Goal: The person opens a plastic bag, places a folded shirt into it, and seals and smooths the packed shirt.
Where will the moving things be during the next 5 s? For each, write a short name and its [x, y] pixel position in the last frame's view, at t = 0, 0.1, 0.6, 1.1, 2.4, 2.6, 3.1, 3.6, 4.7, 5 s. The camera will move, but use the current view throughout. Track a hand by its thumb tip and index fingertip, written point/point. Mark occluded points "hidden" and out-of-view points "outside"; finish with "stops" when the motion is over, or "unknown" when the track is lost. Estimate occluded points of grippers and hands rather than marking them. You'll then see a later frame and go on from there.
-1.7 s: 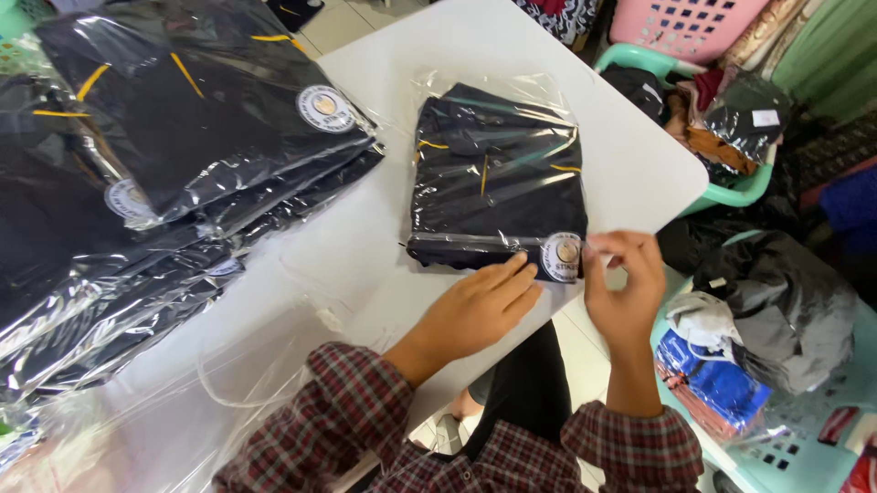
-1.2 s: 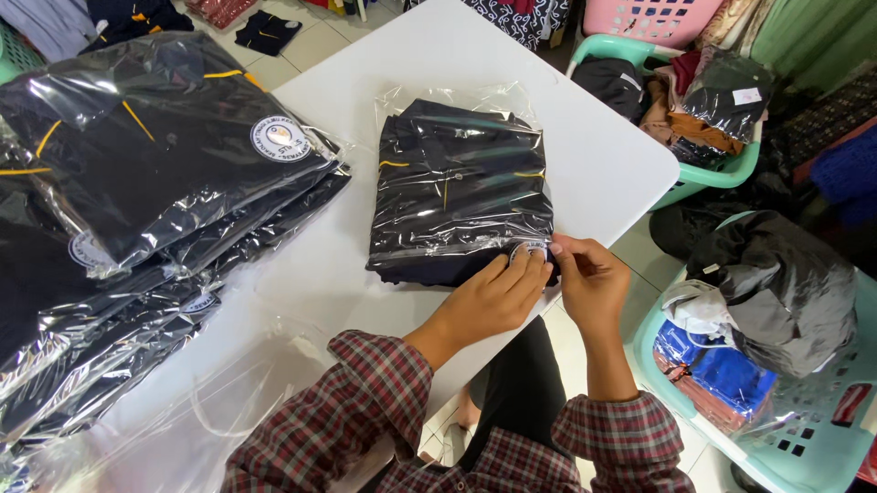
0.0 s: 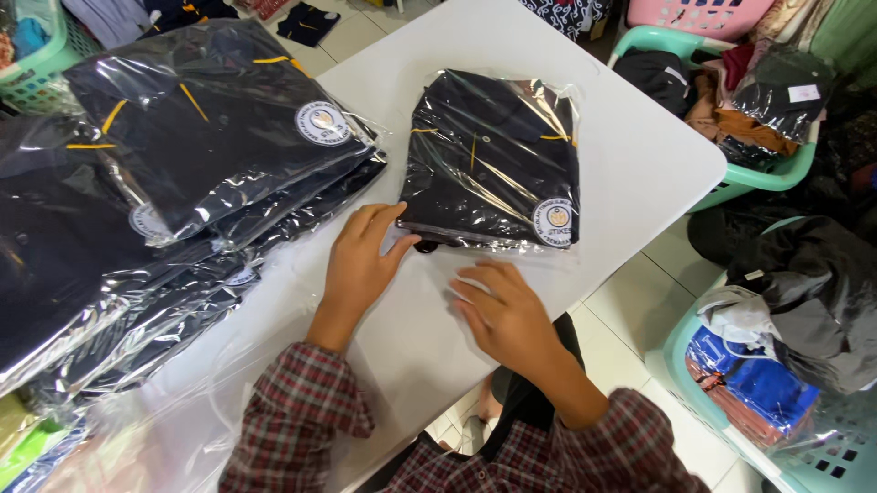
left hand: [420, 233]/[406, 209] [414, 227]/[409, 212] [411, 230]/[418, 221] [417, 245]/[430, 238] [544, 275]/[546, 282] [554, 242]/[574, 221] [541, 218]/[562, 189] [403, 245]/[398, 244] [404, 227]/[418, 235] [401, 231]/[413, 230]
right hand: [460, 294]/[455, 283] [436, 276]/[428, 257] [445, 229]/[429, 207] [462, 225]/[444, 192] [595, 228]/[605, 213] [585, 222]/[591, 207] [590, 212]/[592, 198] [604, 224]/[598, 203] [570, 231]/[568, 235] [552, 229]/[560, 228]

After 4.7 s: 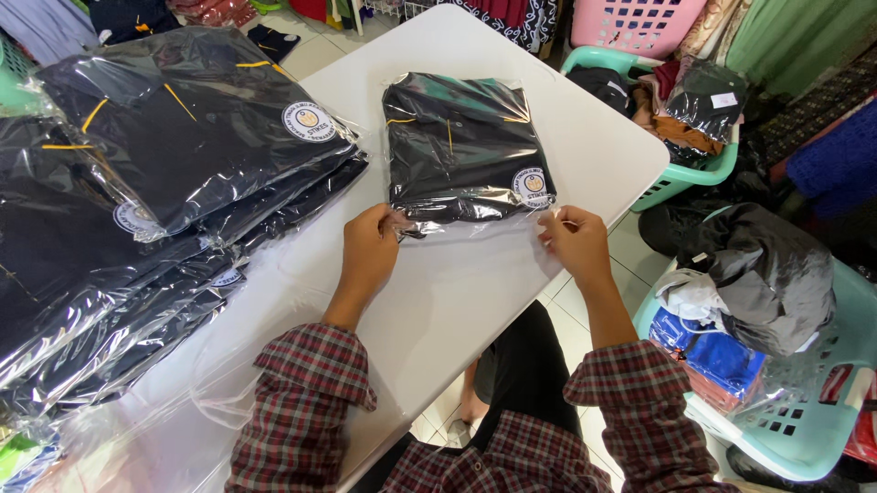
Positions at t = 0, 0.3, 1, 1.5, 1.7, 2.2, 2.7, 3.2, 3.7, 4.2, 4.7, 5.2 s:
folded navy shirt in clear plastic bag: [465, 152] [464, 153] [464, 127] [447, 165] [452, 172] [434, 151] [440, 149] [472, 218] [474, 238] stops
left hand: [392, 220]/[405, 228] [388, 224]/[400, 223] [341, 148]/[357, 143] [309, 111]/[320, 106] [312, 131]/[323, 128] [343, 141]/[306, 76] [417, 174]/[389, 147] [432, 236]/[413, 219] [393, 189]/[364, 190] [418, 134]/[404, 148] [441, 150]/[431, 146] [438, 164]/[434, 159]
right hand: [544, 217]/[542, 222] [527, 218]/[533, 217] [563, 132]/[561, 122] [593, 80]/[578, 73] [612, 87]/[596, 100] [426, 143]/[429, 65] [466, 141]/[483, 117] [501, 211]/[517, 169] [471, 198]/[471, 170] [466, 225]/[461, 175] [473, 231]/[472, 194] [474, 232]/[475, 195]

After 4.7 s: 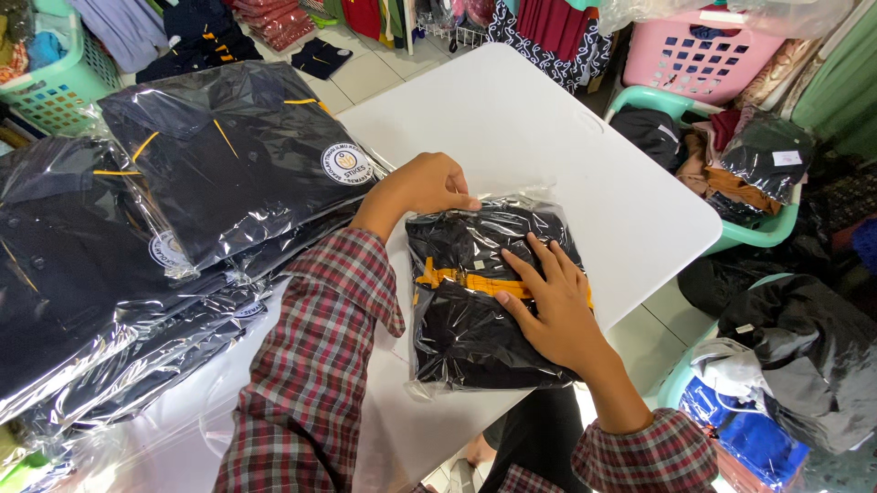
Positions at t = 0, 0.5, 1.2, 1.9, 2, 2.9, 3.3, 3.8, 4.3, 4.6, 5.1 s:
left hand: [474, 202]/[464, 195] [469, 214]/[466, 207] [468, 209]/[472, 200] [477, 215]/[453, 211] [475, 213]/[465, 225] [458, 190]/[448, 175] [461, 184]/[451, 176] [461, 172]/[441, 179] [479, 183]/[466, 176] [545, 188]/[544, 193] [548, 185]/[547, 189]
right hand: [497, 293]/[501, 251] [499, 294]/[503, 253] [502, 293]/[504, 253] [502, 293]/[505, 254] [502, 293]/[505, 254] [554, 236]/[554, 208] [543, 185]/[550, 193] [550, 182]/[557, 186] [558, 178]/[561, 172] [562, 179]/[563, 178] [559, 184]/[558, 181]

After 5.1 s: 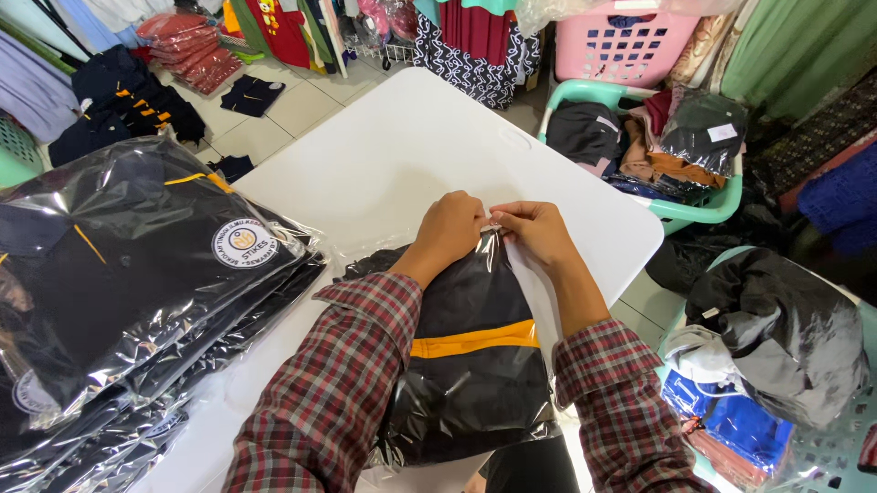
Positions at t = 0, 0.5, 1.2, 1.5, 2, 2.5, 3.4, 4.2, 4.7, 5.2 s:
folded navy shirt in clear plastic bag: [463, 345] [461, 345] [461, 347] [459, 345] [450, 342] [448, 339] [452, 337] [455, 334] [453, 331] [446, 346]
left hand: [481, 218]/[481, 221] [481, 208]/[483, 214] [484, 205]/[478, 214] [447, 183]/[445, 184] [419, 218]/[415, 213] [364, 193]/[359, 195] [287, 158]/[282, 175] [285, 364]/[285, 363] [345, 254]/[340, 257] [318, 276]/[321, 271]

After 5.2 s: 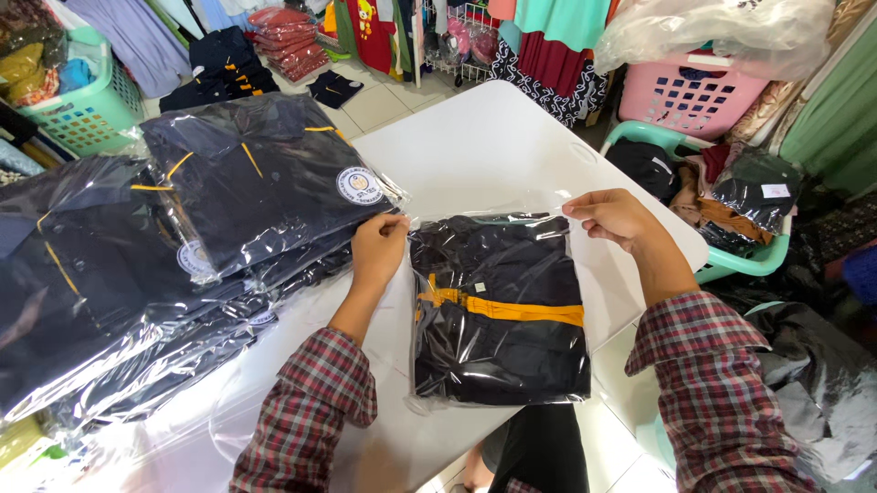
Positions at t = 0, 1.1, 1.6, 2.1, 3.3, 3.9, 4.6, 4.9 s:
folded navy shirt in clear plastic bag: [499, 308] [409, 391] [409, 399] [425, 391] [411, 383] [416, 395] stops
left hand: [407, 224]/[407, 222] [272, 332]/[271, 326] [257, 332]/[262, 330] [257, 332]/[257, 332] [246, 345]/[248, 343] [275, 354]/[274, 356] [296, 370]/[289, 377] [285, 363]/[299, 373]
right hand: [563, 214]/[565, 206] [384, 336]/[380, 300] [381, 347]/[360, 310] [410, 248]/[417, 246] [413, 242]/[417, 246] [453, 273]/[441, 271] [460, 296]/[438, 290] [467, 298]/[441, 288]

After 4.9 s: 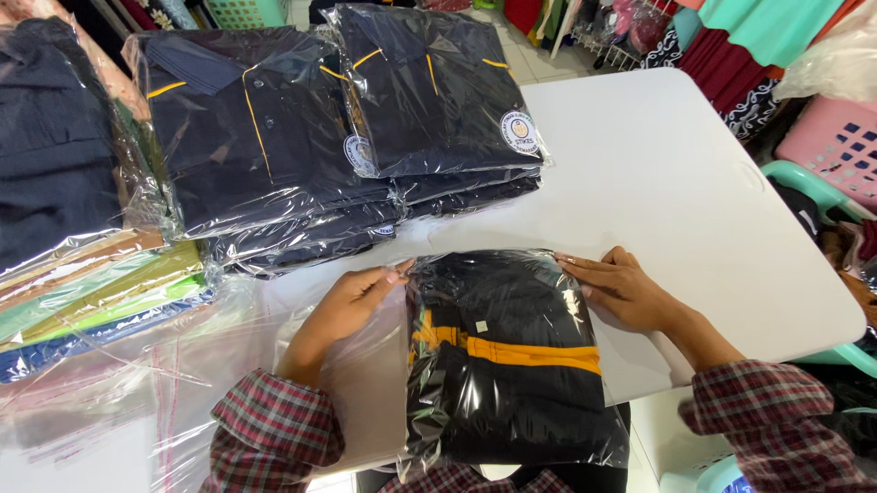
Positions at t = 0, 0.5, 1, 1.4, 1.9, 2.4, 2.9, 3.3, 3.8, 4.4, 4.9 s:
folded navy shirt in clear plastic bag: [510, 355] [508, 361] [508, 364] [518, 365] [517, 366] [514, 366] [510, 362] [510, 316] [506, 319] [512, 314] [521, 319]
left hand: [403, 278]/[409, 292] [418, 283]/[399, 271] [399, 275]/[402, 269] [387, 271]/[386, 271] [479, 277]/[464, 243] [520, 300]/[481, 248] [515, 301]/[480, 248] [516, 267]/[484, 220] [506, 301]/[486, 251] [502, 293]/[481, 249] [492, 319]/[414, 259]
right hand: [582, 283]/[557, 264] [560, 273]/[568, 258] [587, 270]/[591, 253] [606, 281]/[610, 261] [649, 270]/[646, 261] [542, 318]/[547, 273] [531, 313]/[538, 273] [535, 276]/[545, 230] [515, 297]/[513, 259] [536, 284]/[538, 251] [569, 319]/[589, 299]

